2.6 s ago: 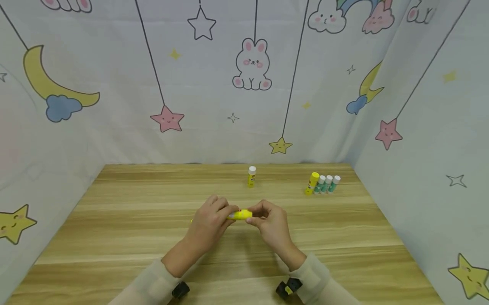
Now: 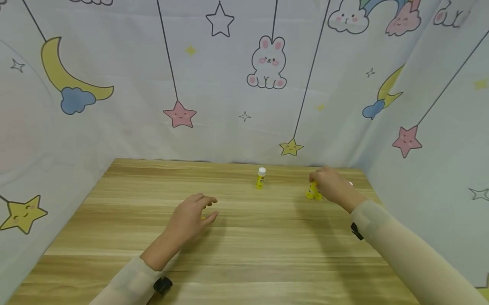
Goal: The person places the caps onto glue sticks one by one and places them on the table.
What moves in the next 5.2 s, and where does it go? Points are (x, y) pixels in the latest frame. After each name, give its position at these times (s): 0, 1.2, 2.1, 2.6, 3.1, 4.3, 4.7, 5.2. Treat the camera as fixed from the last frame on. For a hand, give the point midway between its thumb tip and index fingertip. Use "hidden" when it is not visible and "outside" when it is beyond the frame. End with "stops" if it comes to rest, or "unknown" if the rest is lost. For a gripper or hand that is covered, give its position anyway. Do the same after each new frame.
yellow glue stick: (261, 178) (261, 178) (259, 176) (258, 176) (258, 178) (267, 194) (267, 202) (268, 206)
yellow glue stick cap: (203, 218) (203, 218) (203, 218) (203, 218) (203, 218) (207, 211) (213, 206) (220, 207)
left hand: (214, 207) (209, 208) (205, 212) (203, 213) (204, 212) (208, 211) (214, 206) (219, 208)
right hand: (307, 183) (269, 181) (254, 176) (253, 177) (253, 177) (261, 196) (262, 205) (263, 208)

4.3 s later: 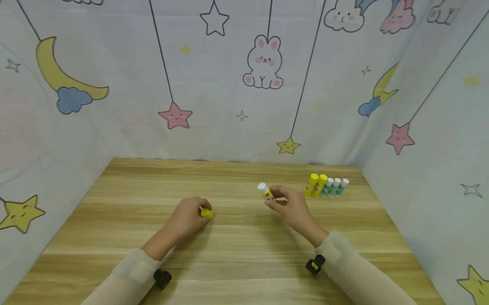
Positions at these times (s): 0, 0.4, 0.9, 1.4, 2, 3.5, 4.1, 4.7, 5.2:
yellow glue stick: (267, 194) (268, 202) (268, 206) (266, 209) (261, 212) (255, 218) stops
yellow glue stick cap: (206, 213) (213, 208) (220, 208) (232, 211) (236, 211) (240, 217) (241, 219) stops
left hand: (208, 213) (214, 208) (218, 209) (228, 211) (232, 211) (235, 215) (236, 218) stops
right hand: (261, 196) (262, 205) (263, 208) (261, 210) (258, 211) (251, 215) stops

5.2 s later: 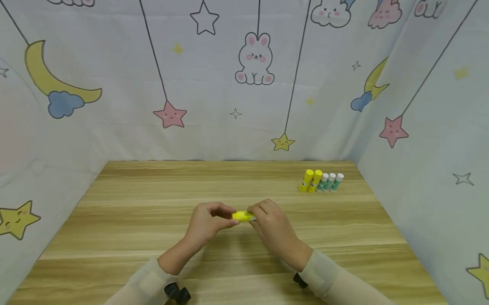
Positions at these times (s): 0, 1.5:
yellow glue stick: (249, 217) (290, 187)
left hand: (233, 216) (217, 213)
right hand: (244, 215) (286, 181)

